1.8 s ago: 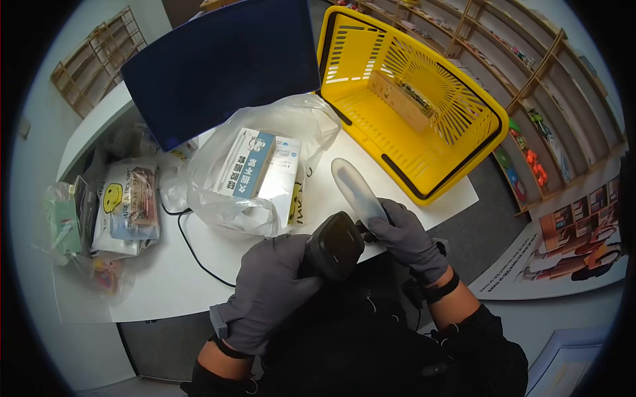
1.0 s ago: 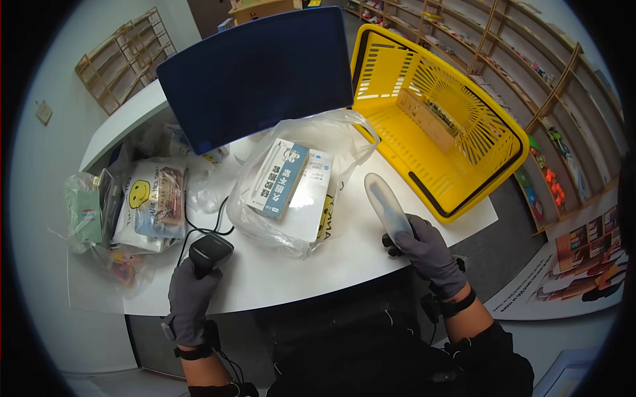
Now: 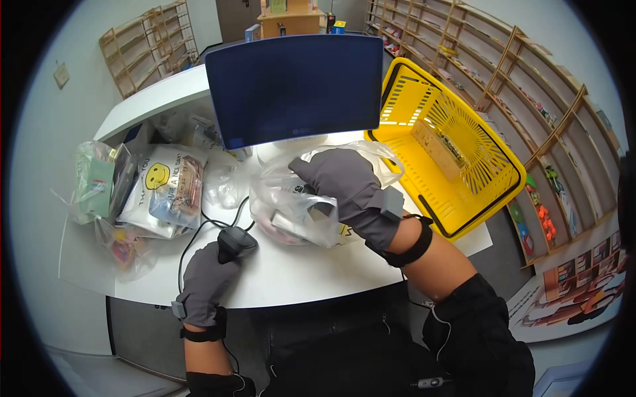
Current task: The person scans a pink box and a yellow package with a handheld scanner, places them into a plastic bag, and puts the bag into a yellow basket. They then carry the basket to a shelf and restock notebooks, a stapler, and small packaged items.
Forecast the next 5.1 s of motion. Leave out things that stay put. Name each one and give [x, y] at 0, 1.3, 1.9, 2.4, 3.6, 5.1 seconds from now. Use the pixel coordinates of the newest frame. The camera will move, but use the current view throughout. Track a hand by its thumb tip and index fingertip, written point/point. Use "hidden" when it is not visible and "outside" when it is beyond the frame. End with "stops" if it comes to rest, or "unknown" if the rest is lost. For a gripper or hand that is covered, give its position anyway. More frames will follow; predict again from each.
black handheld barcode scanner: [234, 245] [234, 243] [234, 242] [235, 242] [390, 262] [236, 247]
long pink box: [436, 150] [429, 141] [408, 145] [402, 237] [397, 237] [418, 241]
left hand: [236, 259]/[228, 253] [236, 258]/[231, 253] [238, 256]/[233, 249] [243, 256]/[238, 248] [378, 278]/[375, 263] [235, 263]/[233, 253]
right hand: [315, 183]/[310, 171] [435, 139]/[441, 134] [411, 149]/[418, 148] [409, 238]/[407, 237] [409, 242]/[408, 241] [430, 247]/[421, 240]

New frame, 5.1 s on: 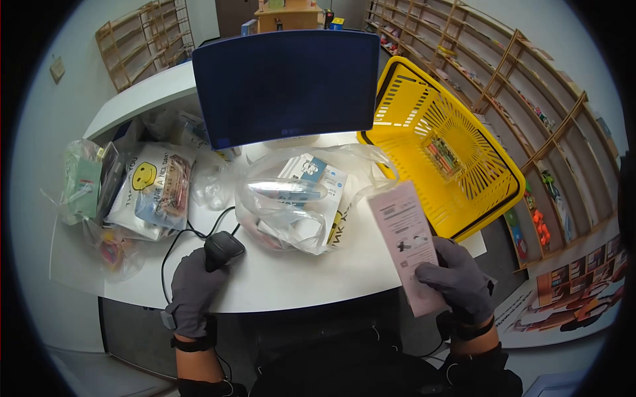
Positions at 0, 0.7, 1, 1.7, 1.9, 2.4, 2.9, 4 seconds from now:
long pink box: [409, 247] [279, 161] [279, 169] [397, 242] stops
yellow pack of colored pens: [442, 156] [442, 156] [442, 156] [442, 156] [442, 156] [439, 151] [436, 151] [420, 139]
right hand: [422, 260]/[412, 251] [299, 171]/[301, 166] [296, 187]/[288, 162] [382, 193]/[369, 178] [396, 145]/[394, 144] [434, 148]/[449, 142] [424, 164]/[449, 148] [413, 133]/[412, 126]

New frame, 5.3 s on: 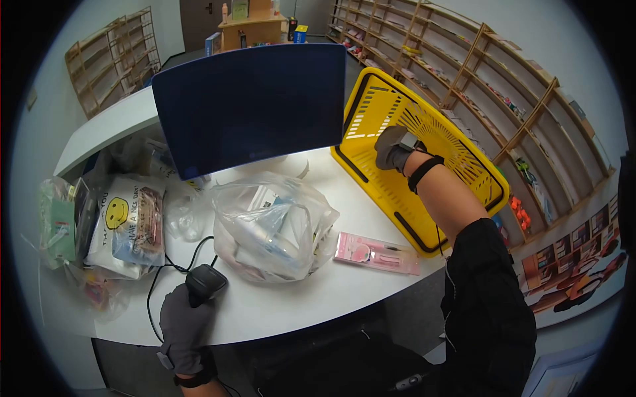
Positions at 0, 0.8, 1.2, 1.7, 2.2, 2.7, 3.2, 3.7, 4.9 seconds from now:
black handheld barcode scanner: [205, 285] [205, 284] [199, 285] [298, 320] [317, 317] [168, 258] [185, 240] stops
long pink box: [377, 254] [377, 254] [377, 254] [377, 254] [377, 254] [377, 254] [377, 254] [359, 252] [367, 289]
yellow pack of colored pens: hidden hidden [405, 225] [363, 293] [364, 287] [356, 296] [376, 289] [384, 253] [378, 277]
left hand: [209, 299]/[201, 294] [210, 301]/[202, 293] [208, 307]/[201, 295] [303, 342]/[294, 325] [321, 338]/[314, 322] [179, 279]/[168, 270] [187, 254]/[169, 244] [227, 276]/[216, 250] [311, 312]/[323, 280]
right hand: [387, 153]/[386, 143] [390, 180]/[388, 170] [393, 200]/[375, 192] [354, 285]/[332, 268] [356, 282]/[336, 267] [360, 281]/[335, 264] [377, 282]/[354, 261] [369, 258]/[367, 223] [362, 281]/[353, 266]

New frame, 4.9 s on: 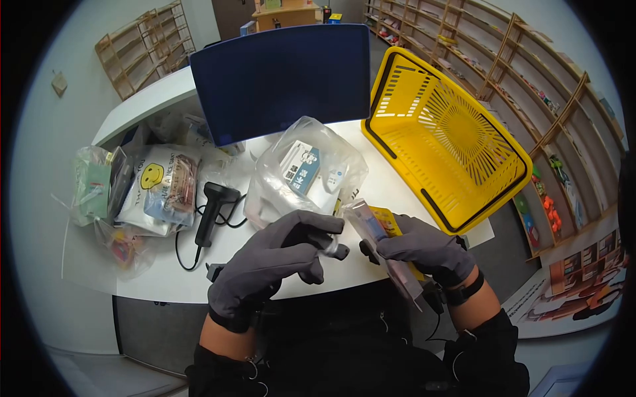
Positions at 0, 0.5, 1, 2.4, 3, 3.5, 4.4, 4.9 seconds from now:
long pink box: [383, 253] [321, 216] [296, 163] [276, 153] [278, 77] outside hidden [556, 15]
yellow pack of colored pens: [387, 226] [349, 200] [318, 171] [299, 147] [307, 84] [286, 31] [530, 6] [537, 44]
clear plastic bag with smiley print: [304, 177] [286, 198] [286, 187] [286, 164] [290, 124] [273, 110] [486, 30] [504, 92]
left hand: [317, 255]/[336, 231] [263, 331]/[309, 274] [247, 297]/[276, 228] [197, 198]/[233, 198] [221, 127]/[242, 130] [209, 16]/[230, 21] unknown
right hand: [377, 243]/[372, 231] [316, 158]/[296, 175] [309, 131]/[296, 141] [520, 136]/[518, 131] [507, 186]/[505, 195] [508, 173]/[507, 187] [513, 83]/[472, 83] [531, 86]/[500, 78]

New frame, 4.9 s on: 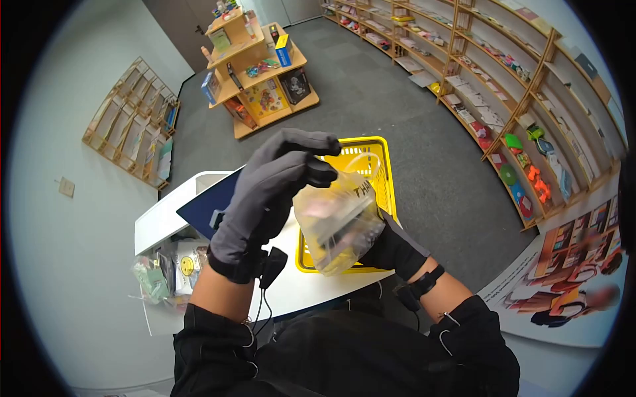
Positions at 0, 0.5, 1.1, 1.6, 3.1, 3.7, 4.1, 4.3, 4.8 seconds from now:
clear plastic bag with smiley print: [338, 218] [324, 236] [322, 225] [336, 197] [327, 215] [331, 190] [350, 189] [336, 182] [253, 203]
left hand: [297, 146]/[319, 134] [328, 199]/[333, 200] [323, 177]/[333, 175] [326, 223]/[319, 221] [303, 312]/[300, 307] [342, 216]/[332, 224] [332, 195]/[324, 207] [314, 187]/[309, 202] [220, 247]/[223, 242]
right hand: [359, 211]/[338, 204] [340, 248]/[335, 239] [336, 201]/[345, 194] [349, 181]/[354, 181] [318, 192]/[321, 188] [330, 199]/[334, 196] [343, 158]/[350, 159] [336, 152]/[341, 151] [303, 202]/[294, 180]

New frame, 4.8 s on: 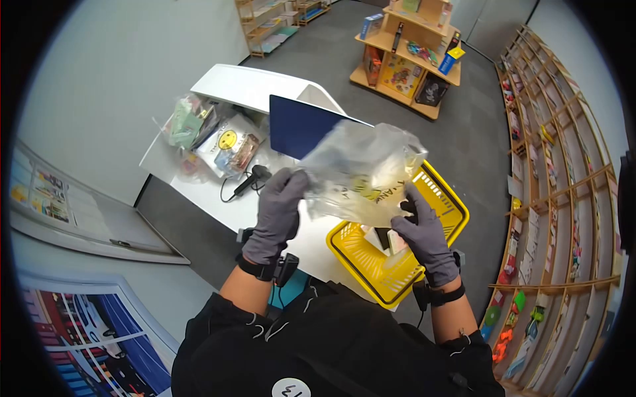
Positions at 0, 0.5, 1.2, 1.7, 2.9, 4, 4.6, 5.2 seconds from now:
clear plastic bag with smiley print: [364, 174] [229, 142] [257, 136] hidden hidden hidden hidden hidden
clear bag of green stationery and notebooks: [192, 122] [192, 122] [192, 122] [192, 122] [188, 115] [413, 244] [399, 260] [397, 247]
left hand: [301, 178]/[306, 176] [214, 170]/[209, 165] [249, 118]/[251, 118] [171, 131]/[155, 143] [150, 87]/[162, 84] [417, 125]/[465, 147] [394, 191]/[417, 203] [387, 225]/[388, 227]
right hand: [398, 214]/[406, 189] [423, 236]/[422, 224] [450, 262]/[444, 259] [451, 251]/[441, 248] [460, 262]/[451, 261] [409, 248]/[403, 232] [427, 290]/[426, 265] [435, 267]/[426, 264]

